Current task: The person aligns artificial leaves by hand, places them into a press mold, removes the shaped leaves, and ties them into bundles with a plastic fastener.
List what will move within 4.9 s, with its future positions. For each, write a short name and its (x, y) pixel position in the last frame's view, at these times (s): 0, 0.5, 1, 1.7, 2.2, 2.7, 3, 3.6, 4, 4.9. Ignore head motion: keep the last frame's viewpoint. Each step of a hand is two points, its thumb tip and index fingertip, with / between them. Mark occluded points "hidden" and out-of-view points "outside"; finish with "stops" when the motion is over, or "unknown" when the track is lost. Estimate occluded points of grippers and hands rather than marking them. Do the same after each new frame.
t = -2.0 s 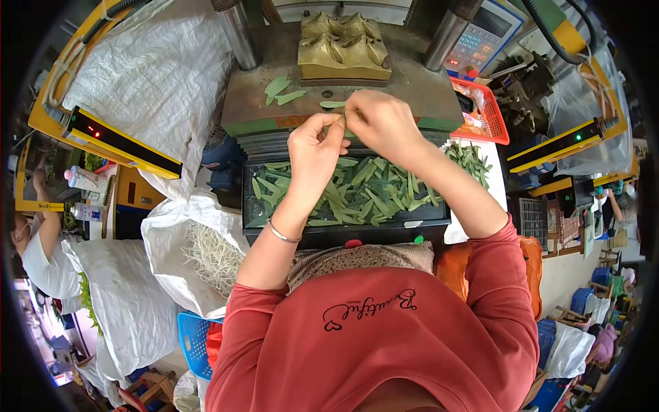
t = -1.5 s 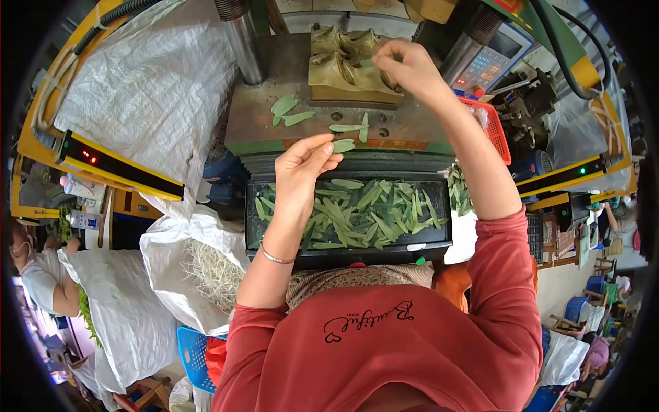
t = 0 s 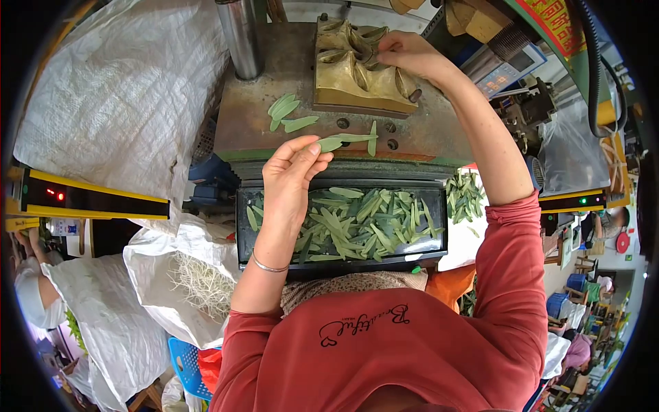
green artificial leaf: (328, 144) (337, 159) (327, 155) (316, 150) (331, 159) (287, 103) hidden hidden hidden (339, 57)
green artificial leaf: hidden (337, 151) (336, 50) hidden hidden hidden hidden hidden hidden hidden
left hand: (315, 148)/(316, 138) (322, 160)/(324, 152) (313, 160)/(315, 153) (301, 160)/(304, 152) (318, 165)/(320, 157) (297, 112)/(294, 99) (384, 76)/(383, 61) (390, 75)/(384, 70) (392, 78)/(386, 71) (353, 140)/(354, 135)
right hand: (382, 59)/(382, 53) (379, 91)/(379, 88) (350, 55)/(350, 54) (334, 110)/(332, 95) (360, 171)/(356, 159) (419, 98)/(415, 90) (425, 80)/(421, 69) unknown

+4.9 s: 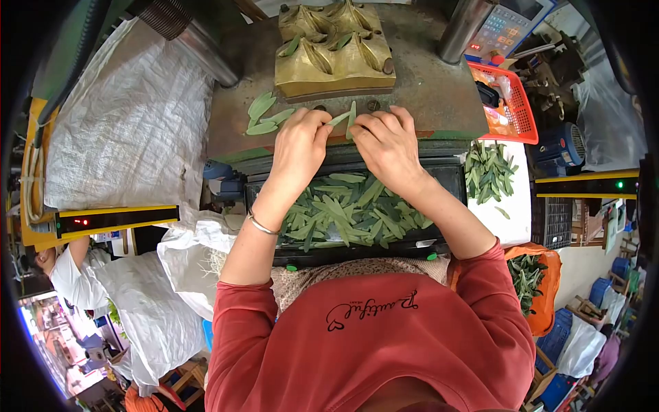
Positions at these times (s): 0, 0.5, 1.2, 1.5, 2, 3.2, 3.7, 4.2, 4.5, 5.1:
slender green artificial leaf: (339, 119) (344, 147) hidden hidden hidden (350, 138) (335, 139) (328, 167) (321, 179) (342, 189)
slender green artificial leaf: hidden hidden hidden hidden hidden hidden hidden (349, 177) (390, 163) (371, 117)
left hand: (325, 128)/(327, 122) (338, 167)/(341, 163) (330, 185)/(336, 161) (325, 183)/(334, 146) (304, 162)/(305, 118) (281, 60)/(278, 47) (333, 149)/(338, 138) (335, 179)/(341, 176) (319, 176)/(325, 170) (344, 179)/(343, 174)
right hand: (361, 139)/(358, 131) (353, 155)/(349, 153) (339, 215)/(338, 211) (348, 199)/(351, 193) (329, 208)/(330, 201) (358, 148)/(353, 144) (342, 163)/(333, 165) (372, 174)/(366, 166) (404, 149)/(401, 141) (352, 163)/(348, 152)

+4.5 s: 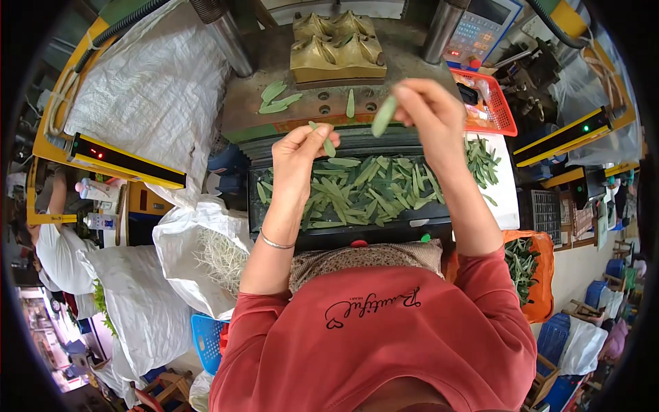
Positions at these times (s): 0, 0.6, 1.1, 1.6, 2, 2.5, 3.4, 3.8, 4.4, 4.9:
slender green artificial leaf: (325, 141) (342, 150) (345, 136) (345, 148) (342, 147) (344, 145) (347, 142) (347, 149) (350, 147) (359, 129)
slender green artificial leaf: (384, 115) (366, 99) stops
left hand: (326, 130)/(331, 127) (346, 138)/(345, 135) (341, 143)/(345, 144) (351, 152)/(354, 152) (330, 139)/(332, 131) (342, 100)/(328, 83) (347, 139)/(347, 139) (349, 145)/(352, 147) (353, 152)/(350, 149) (304, 143)/(312, 140)
right hand: (395, 99)/(392, 94) (353, 122)/(350, 115) (350, 130)/(349, 133) (352, 141)/(353, 146) (352, 159)/(349, 155) (341, 160)/(345, 160) (356, 130)/(352, 126) (362, 132)/(356, 125) (358, 143)/(355, 145) (376, 118)/(377, 117)

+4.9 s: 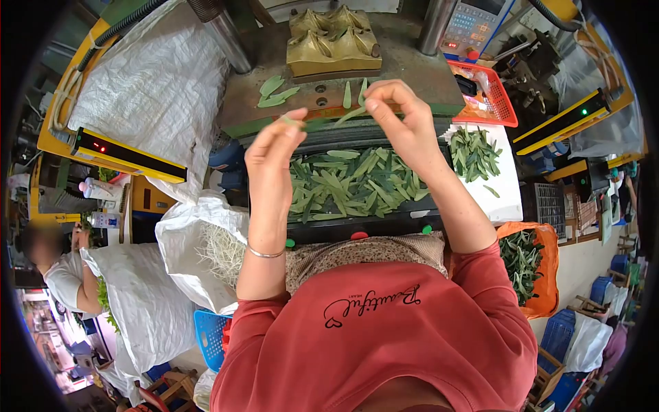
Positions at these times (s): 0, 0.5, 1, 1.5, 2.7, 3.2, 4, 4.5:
slender green artificial leaf: (351, 114) (352, 128) (335, 111) (334, 88) (349, 16) (349, 12) hidden hidden
slender green artificial leaf: (347, 95) (347, 95) (347, 95) (347, 95) (347, 95) (347, 95) (337, 120) (336, 127)
left hand: (299, 130)/(306, 128) (347, 142)/(349, 136) (334, 104)/(337, 99) (332, 88)/(334, 84) (336, 105)/(338, 102) (347, 110)/(353, 113) (337, 125)/(343, 126) (332, 133)/(339, 130)
right hand: (369, 105)/(370, 104) (361, 115)/(355, 109) (366, 26)/(363, 25) (360, 35)/(359, 33) (352, 11)/(352, 10) (371, 79)/(368, 74) (341, 117)/(337, 116) (343, 124)/(338, 123)

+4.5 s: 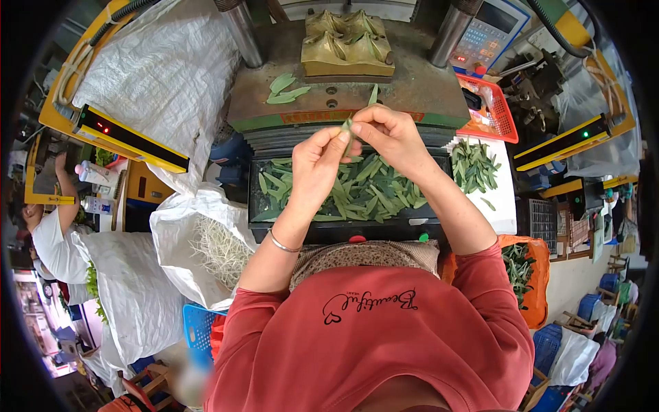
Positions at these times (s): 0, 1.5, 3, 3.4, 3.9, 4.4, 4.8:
slender green artificial leaf: (347, 130) (311, 103) (334, 123) (343, 114) (336, 104) (327, 96) (315, 91)
slender green artificial leaf: hidden hidden hidden (342, 97) (346, 22) (331, 22) (331, 22)
left hand: (344, 135)/(351, 133) (309, 98)/(311, 97) (318, 115)/(324, 113) (324, 121)/(329, 117) (326, 107)/(328, 104) (317, 95)/(319, 93) (305, 91)/(310, 92)
right hand: (356, 128)/(351, 126) (334, 37)/(332, 33) (348, 116)/(347, 116) (346, 103)/(344, 98) (353, 14)/(351, 14) (333, 15)/(335, 12) (330, 23)/(320, 17)

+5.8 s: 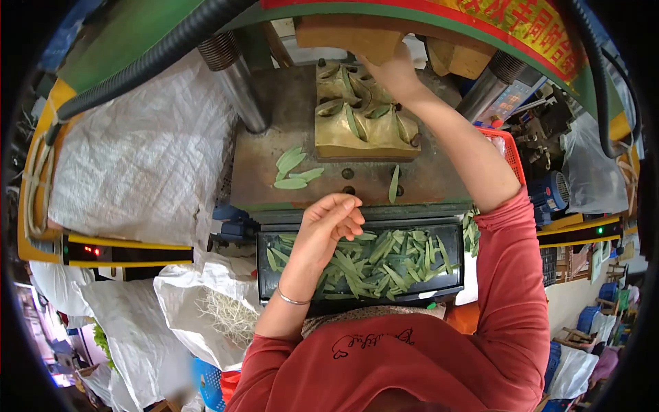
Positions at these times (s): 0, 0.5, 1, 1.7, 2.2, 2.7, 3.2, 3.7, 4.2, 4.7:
slender green artificial leaf: (393, 184) (393, 184) (393, 184) (377, 219) (366, 240) (366, 240) hidden hidden hidden hidden
dark green artificial leaf: hidden hidden hidden hidden hidden hidden hidden hidden (369, 269) (381, 245)
left hand: (348, 201)/(357, 201) (349, 191)/(358, 192) (357, 197)/(365, 199) (383, 209)/(391, 212) (357, 230)/(358, 226) (357, 244)/(358, 241) (341, 263)/(341, 255) (333, 268)/(331, 264) (365, 268)/(367, 261) (376, 256)/(379, 250)
right hand: (361, 50)/(365, 51) (354, 63)/(363, 70) (355, 69)/(363, 77) (398, 224)/(390, 215) (385, 237)/(386, 233) (380, 249)/(380, 247) (384, 262)/(385, 257) (364, 275)/(368, 273) (379, 269)/(374, 274) (395, 248)/(393, 246)

